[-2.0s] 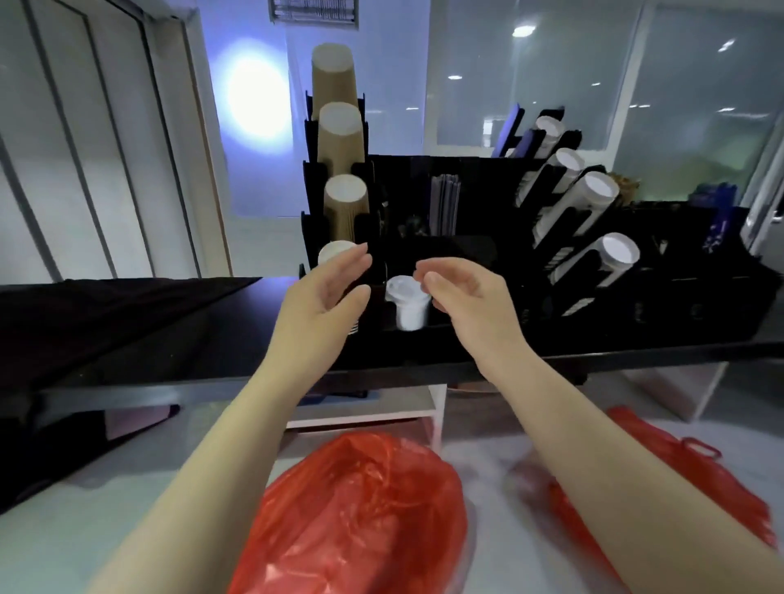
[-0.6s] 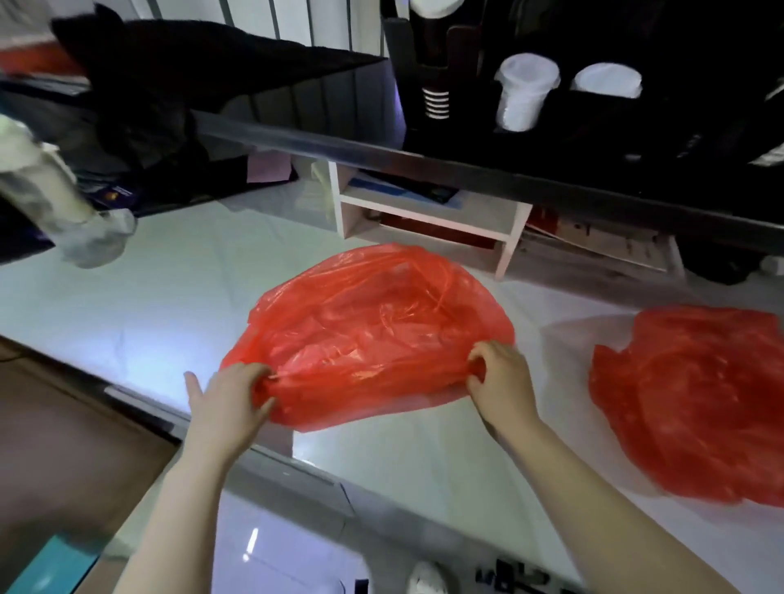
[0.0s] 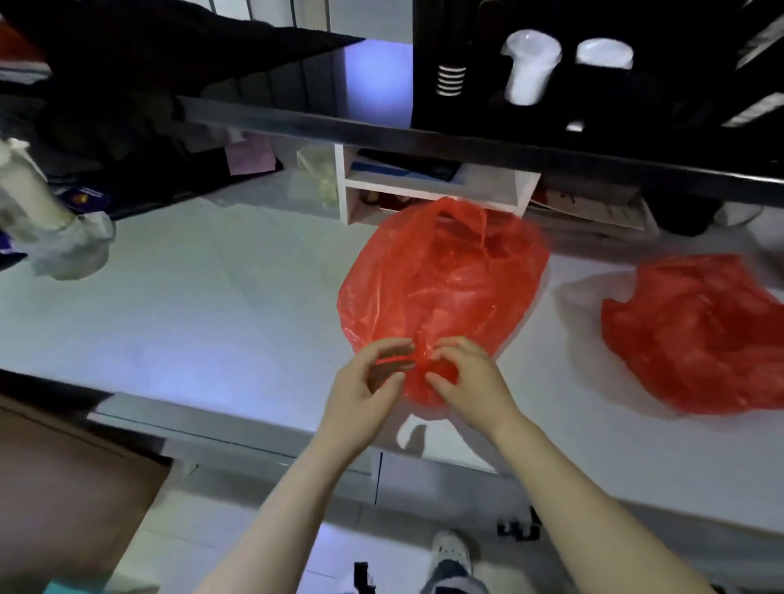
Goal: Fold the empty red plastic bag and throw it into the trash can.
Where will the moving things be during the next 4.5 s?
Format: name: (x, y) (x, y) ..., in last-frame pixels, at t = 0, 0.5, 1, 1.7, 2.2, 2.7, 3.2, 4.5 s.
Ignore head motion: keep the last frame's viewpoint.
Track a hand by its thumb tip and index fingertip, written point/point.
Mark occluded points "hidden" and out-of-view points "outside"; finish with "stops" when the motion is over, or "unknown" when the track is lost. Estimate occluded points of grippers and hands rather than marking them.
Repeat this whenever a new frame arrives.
red plastic bag: (441, 288) (508, 308) (546, 290) (524, 318) (513, 311) (470, 302) (468, 308) (448, 322)
left hand: (400, 373)/(412, 342) (432, 353)/(415, 317) (485, 282)/(477, 278) (351, 306)/(340, 292) (416, 347)/(380, 301) (343, 357)/(344, 361) (349, 318)/(347, 299) (316, 372)/(305, 365)
right hand: (428, 376)/(423, 353) (549, 365)/(547, 343) (612, 330)/(597, 326) (744, 293)/(717, 292) (614, 356)/(617, 355) (674, 353)/(666, 350) (671, 345)/(653, 350) (642, 396)/(636, 373)

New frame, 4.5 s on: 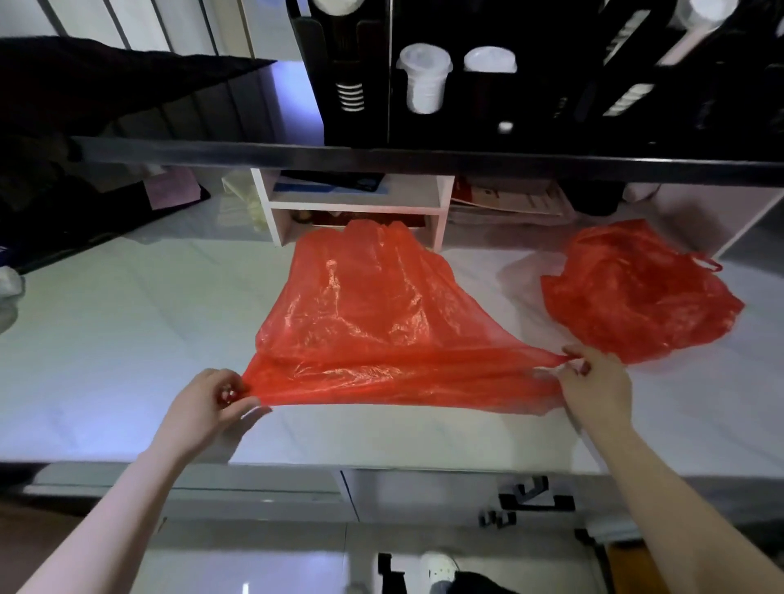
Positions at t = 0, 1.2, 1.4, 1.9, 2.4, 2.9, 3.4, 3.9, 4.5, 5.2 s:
red plastic bag: (377, 331) (384, 313) (393, 315) (394, 327) (389, 335) (382, 341) (395, 351) (331, 327) (336, 361) (338, 354)
left hand: (257, 401)/(244, 397) (310, 271)/(308, 258) (321, 296)/(316, 275) (311, 327)/(299, 310) (289, 306)/(299, 304) (302, 276)/(314, 263) (317, 307)/(333, 305) (277, 241)/(276, 238) (230, 282)/(239, 279) (230, 293)/(246, 292)
right hand: (571, 371)/(564, 350) (468, 292)/(450, 292) (452, 272)/(458, 257) (477, 259)/(470, 253) (445, 261)/(451, 230) (465, 269)/(461, 261) (481, 267)/(472, 268) (499, 255)/(485, 258) (522, 260)/(518, 250) (460, 282)/(450, 245)

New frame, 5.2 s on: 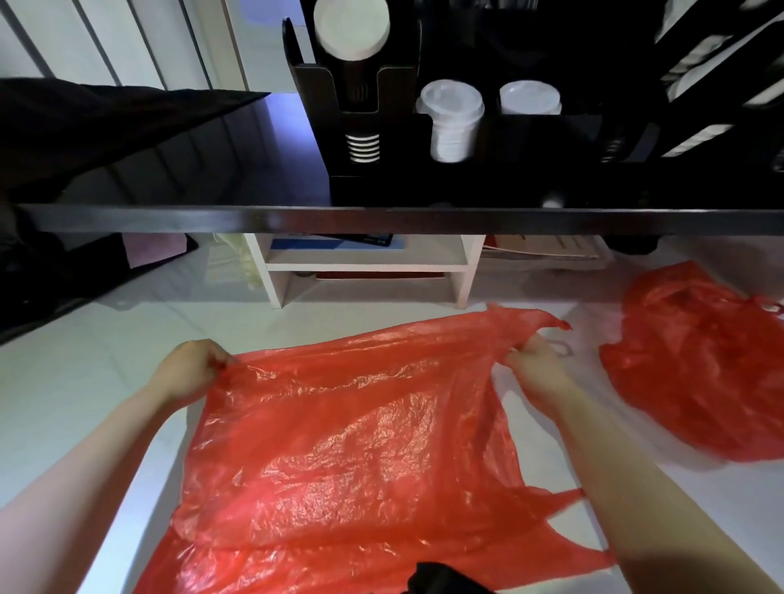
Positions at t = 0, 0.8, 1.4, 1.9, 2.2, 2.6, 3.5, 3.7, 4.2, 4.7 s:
red plastic bag: (355, 459) (351, 467) (346, 451) (357, 448) (363, 447) (376, 423) (380, 421) (379, 426) (385, 448) (394, 439)
left hand: (221, 380)/(240, 380) (229, 370)/(214, 392) (229, 359)/(217, 366) (303, 374)/(301, 340) (326, 382)/(315, 346) (325, 363)/(309, 331) (289, 466)/(246, 421) (328, 512)/(243, 466) (311, 553)/(219, 501) (303, 522)/(230, 476)
right hand: (498, 360)/(484, 314) (560, 349)/(533, 327) (529, 322)/(536, 318) (520, 370)/(519, 378) (505, 485)/(498, 446) (554, 459)/(565, 470) (431, 428)/(417, 386) (412, 468)/(402, 401) (403, 440)/(405, 390) (257, 419)/(238, 386)

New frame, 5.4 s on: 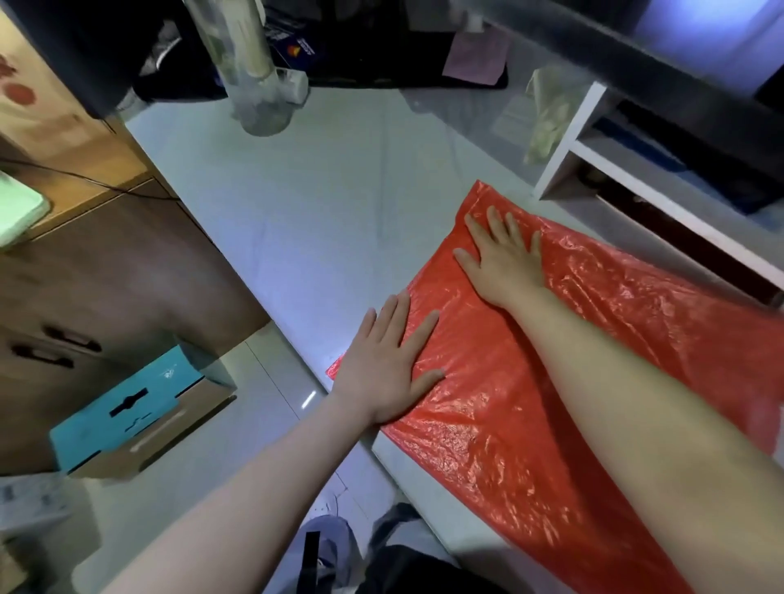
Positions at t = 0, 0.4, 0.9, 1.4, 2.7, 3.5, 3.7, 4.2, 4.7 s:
red plastic bag: (557, 392) (558, 400) (534, 403) (528, 406) (512, 390) (509, 362) (515, 380) stops
left hand: (444, 368)/(433, 306) (443, 368)/(432, 306) (423, 367)/(416, 303) (420, 365)/(417, 301) (417, 350)/(409, 295) (429, 357)/(433, 298) stops
right hand: (458, 248)/(471, 215) (481, 253)/(503, 218) (601, 349)/(630, 312) (565, 443)/(592, 380) outside outside outside outside outside

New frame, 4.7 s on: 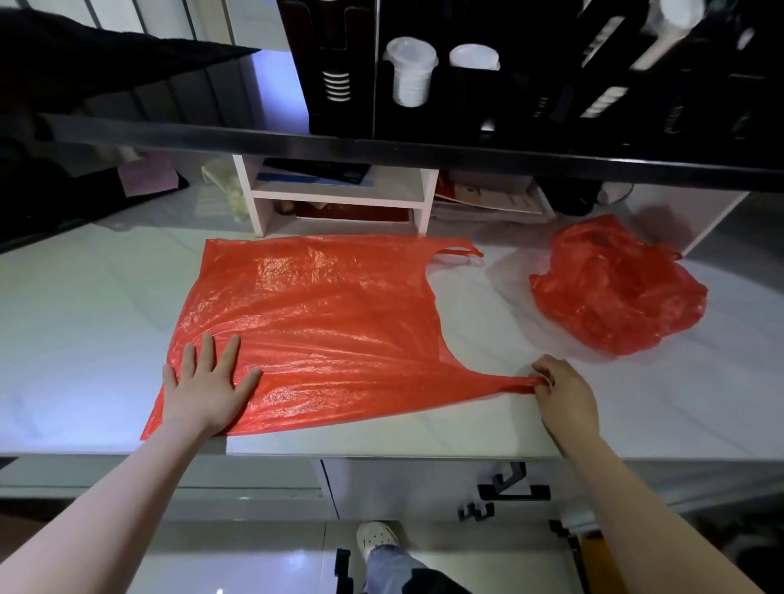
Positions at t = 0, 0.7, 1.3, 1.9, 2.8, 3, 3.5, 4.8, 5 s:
red plastic bag: (318, 333) (335, 341) (329, 346) (278, 321) (307, 322) (319, 322) (312, 325) (333, 332) (337, 340)
left hand: (257, 366)/(233, 334) (250, 396)/(227, 348) (184, 434)/(210, 403) (110, 346)/(129, 370) (182, 387)/(169, 386) (203, 421)/(193, 393) (177, 354)/(180, 369) (312, 323)/(283, 286) (321, 339)/(294, 305)
right hand: (540, 382)/(532, 369) (419, 410)/(417, 359) (435, 452)/(434, 375) (495, 326)/(498, 322) (413, 308)/(408, 310) (425, 309)/(421, 315) (432, 294)/(431, 296) (326, 316)/(328, 269) (322, 335)/(323, 294)

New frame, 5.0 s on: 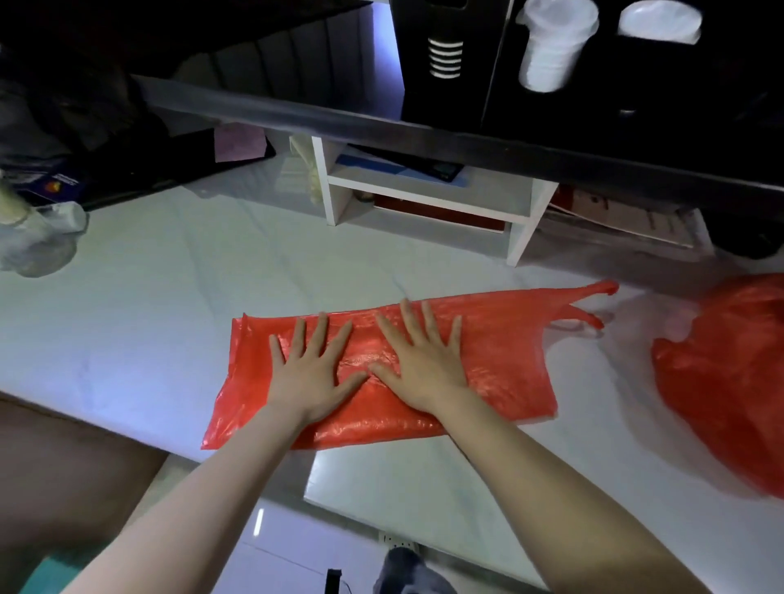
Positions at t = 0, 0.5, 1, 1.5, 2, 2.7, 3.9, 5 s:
red plastic bag: (386, 370) (401, 372) (402, 372) (377, 374) (368, 358) (402, 366) (415, 347) (373, 331)
left hand: (367, 367)/(347, 317) (365, 369)/(346, 317) (367, 367)/(346, 316) (273, 359)/(251, 318) (278, 365)/(246, 329) (263, 388)/(297, 372) (338, 383)/(356, 331) (391, 465)/(386, 397)
right hand: (370, 362)/(381, 311) (499, 320)/(516, 291) (487, 314)/(513, 278) (400, 369)/(416, 325) (351, 437)/(370, 384) (354, 468)/(362, 439) (525, 379)/(516, 361) (501, 368)/(483, 373)

